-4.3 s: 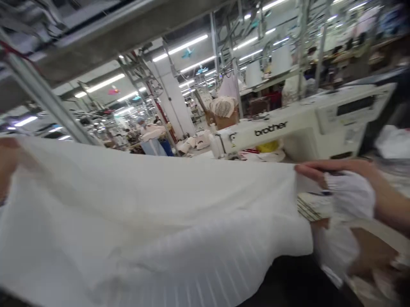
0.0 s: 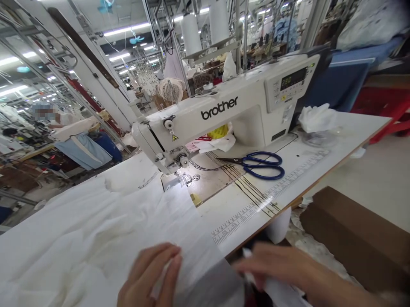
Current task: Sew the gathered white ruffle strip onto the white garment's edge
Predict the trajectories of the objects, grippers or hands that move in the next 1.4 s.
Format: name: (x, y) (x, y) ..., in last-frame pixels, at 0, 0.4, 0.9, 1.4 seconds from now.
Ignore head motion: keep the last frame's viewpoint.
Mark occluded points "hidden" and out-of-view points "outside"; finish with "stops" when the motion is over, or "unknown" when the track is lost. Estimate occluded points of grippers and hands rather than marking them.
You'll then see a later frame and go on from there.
gathered white ruffle strip: hidden (213, 286) (215, 287) (216, 272)

